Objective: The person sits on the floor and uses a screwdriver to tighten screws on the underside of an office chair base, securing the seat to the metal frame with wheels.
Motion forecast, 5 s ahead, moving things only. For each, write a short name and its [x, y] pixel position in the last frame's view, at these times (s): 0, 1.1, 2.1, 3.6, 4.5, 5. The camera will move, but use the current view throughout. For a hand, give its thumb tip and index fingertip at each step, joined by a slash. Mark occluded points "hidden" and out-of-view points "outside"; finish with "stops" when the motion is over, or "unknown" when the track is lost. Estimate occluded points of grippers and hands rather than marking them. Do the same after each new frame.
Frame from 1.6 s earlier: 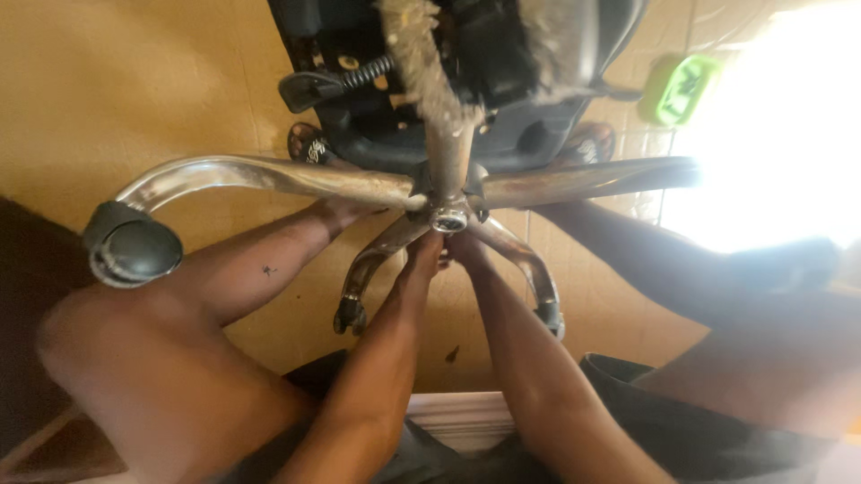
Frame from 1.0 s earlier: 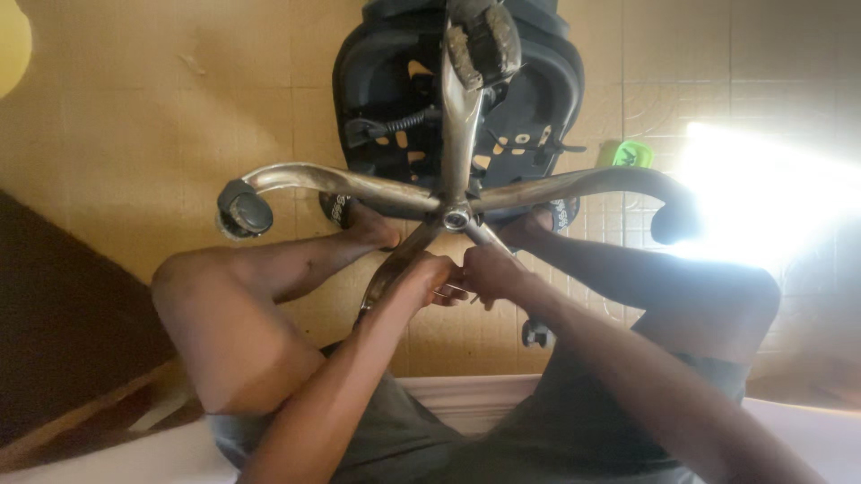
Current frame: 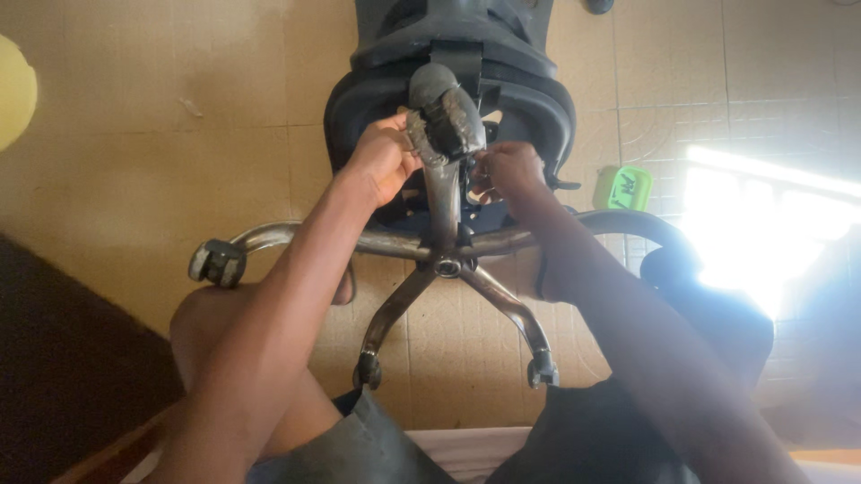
small metal hex key: [476, 163] [489, 133] hidden [465, 184] hidden hidden
left hand: [424, 137]/[435, 119] [428, 122]/[458, 123] [427, 147]/[430, 143] [429, 132]/[420, 137] [432, 137]/[427, 127] [417, 145]/[421, 140]
right hand: [482, 155]/[478, 161] [496, 149]/[487, 150] [457, 156]/[442, 153] [445, 148]/[443, 153] [450, 149]/[442, 159] [444, 166]/[445, 164]

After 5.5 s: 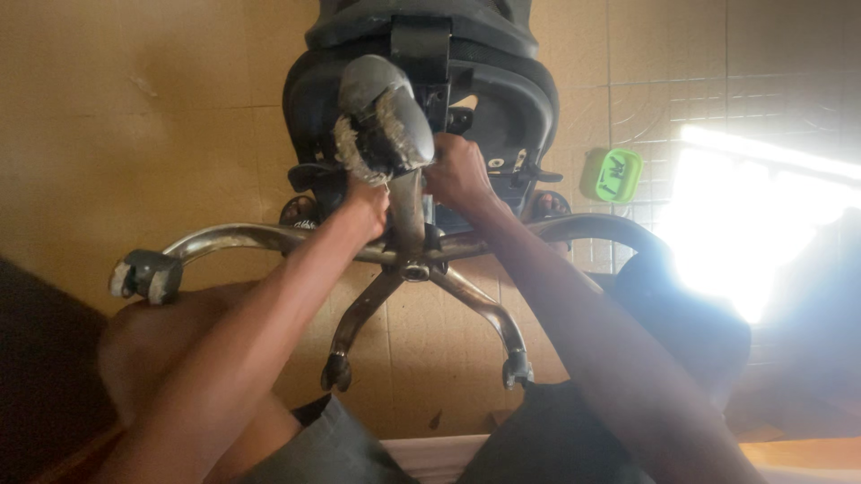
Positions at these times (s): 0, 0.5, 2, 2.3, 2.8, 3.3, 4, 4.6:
left hand: [390, 151]/[405, 162] [378, 146]/[381, 140] [391, 132]/[396, 138] [407, 142]/[411, 147] [408, 143]/[422, 146] [394, 124]/[439, 126] [392, 145]/[402, 146] [381, 124]/[402, 129]
right hand: [423, 164]/[424, 161] [409, 160]/[392, 159] [434, 147]/[432, 171] [449, 148]/[441, 163] [478, 118]/[470, 137] [444, 179]/[450, 181] [421, 180]/[417, 179] [407, 156]/[403, 164]

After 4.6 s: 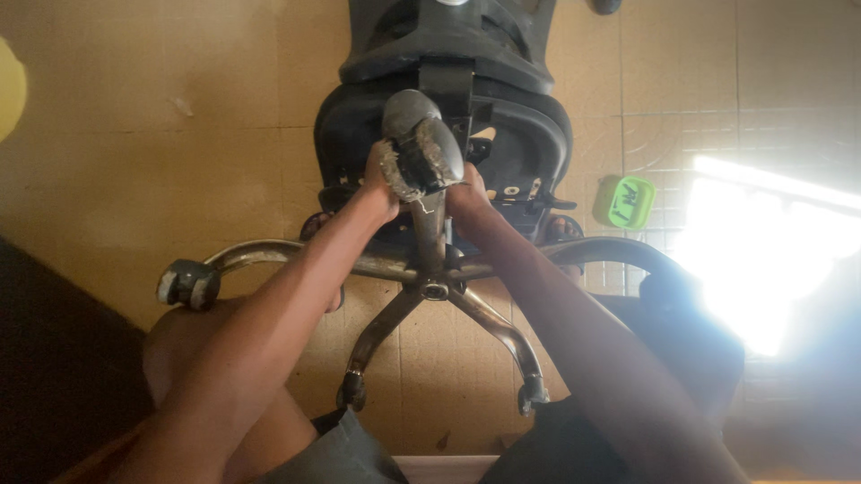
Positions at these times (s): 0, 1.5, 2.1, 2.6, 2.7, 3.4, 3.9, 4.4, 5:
small metal hex key: hidden [448, 165] [450, 164] [445, 164] [444, 164] [441, 167] [440, 169] [433, 177] hidden
left hand: [402, 139]/[422, 143] [383, 178]/[397, 176] [422, 143]/[423, 136] [432, 91]/[404, 138] [428, 90]/[401, 133] [418, 87]/[409, 140] [398, 100]/[397, 152] [381, 109]/[406, 127] [375, 114]/[409, 104]
right hand: [427, 169]/[422, 177] [443, 178]/[443, 197] [456, 179]/[452, 201] [449, 181]/[444, 200] [448, 178]/[444, 199] [440, 174]/[443, 196] [441, 177]/[441, 202] [436, 191]/[434, 205] [410, 222]/[422, 220]

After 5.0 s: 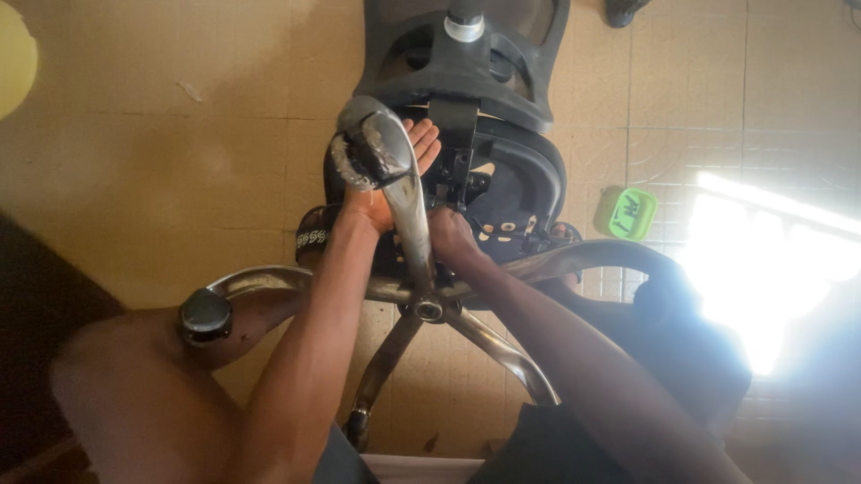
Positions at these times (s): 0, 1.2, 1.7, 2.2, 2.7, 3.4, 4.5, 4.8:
small metal hex key: hidden [433, 196] [439, 187] [446, 184] [448, 188] [459, 186] [448, 183] [449, 183]
left hand: [377, 131]/[411, 122] [442, 148]/[428, 135] [396, 154]/[388, 150] [425, 158]/[422, 165] [422, 160]/[420, 161] [406, 169]/[412, 160] [418, 179]/[416, 166] [432, 190]/[422, 177]
right hand: [405, 236]/[417, 234] [426, 207]/[431, 217] [434, 198]/[436, 210] [446, 200]/[439, 218] [452, 202]/[447, 222] [467, 202]/[472, 219] [447, 193]/[442, 207] [438, 192]/[440, 208]

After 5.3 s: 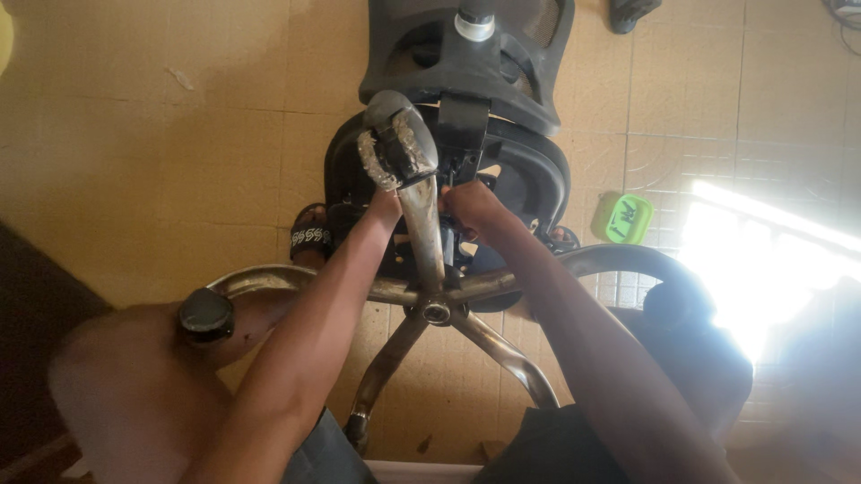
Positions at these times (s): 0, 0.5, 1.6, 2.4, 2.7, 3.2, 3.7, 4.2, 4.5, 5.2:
black office chair with chrome wheeled base: [444, 211] [447, 214] [451, 206] [444, 188] [448, 194] [450, 197] [450, 213] [444, 207] [442, 200] [444, 194]
small metal hex key: [451, 180] [454, 188] [628, 145] [604, 130] [597, 137] [648, 132] [488, 187] hidden hidden hidden
left hand: [406, 149]/[414, 137] [388, 147]/[354, 112] [369, 150]/[351, 122] [380, 148]/[349, 105] [381, 149]/[353, 113] [375, 149]/[333, 108] [363, 145]/[334, 121] [371, 105]/[355, 108] [431, 96]/[415, 101] [447, 89]/[430, 120]
right hand: [440, 194]/[444, 214] [452, 198]/[454, 215] [602, 173]/[599, 166] [605, 153]/[589, 158] [601, 140]/[584, 148] [625, 161]/[610, 164] [501, 201]/[490, 209] [412, 212]/[393, 226] [410, 209]/[393, 222] [427, 212]/[406, 214]

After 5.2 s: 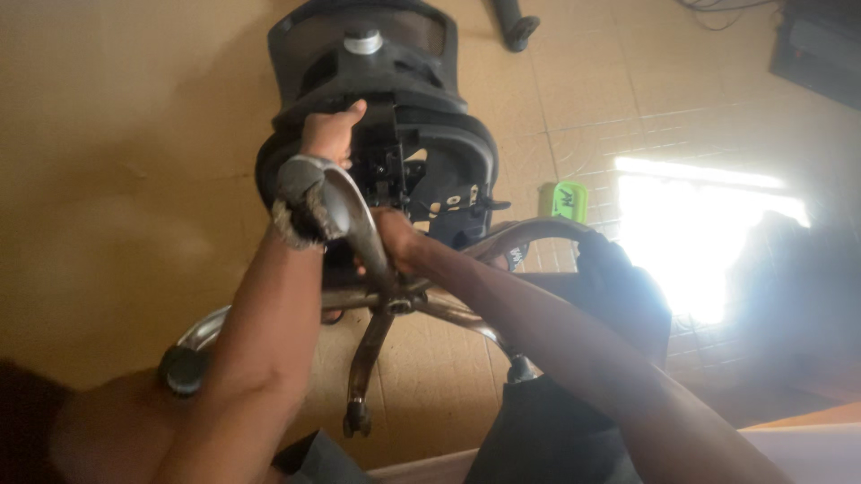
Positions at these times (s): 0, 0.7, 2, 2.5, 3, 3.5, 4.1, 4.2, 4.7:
small metal hex key: hidden [386, 181] [385, 179] [386, 179] [387, 178] [383, 182] [384, 161] [387, 174] [388, 184]
right hand: [370, 217]/[352, 225] [386, 186]/[380, 205] [380, 180]/[378, 192] [377, 192]/[389, 192] [391, 178]/[382, 186] [381, 184]/[367, 182] [384, 176]/[387, 175] [388, 172]/[386, 168] [396, 189]/[391, 178]

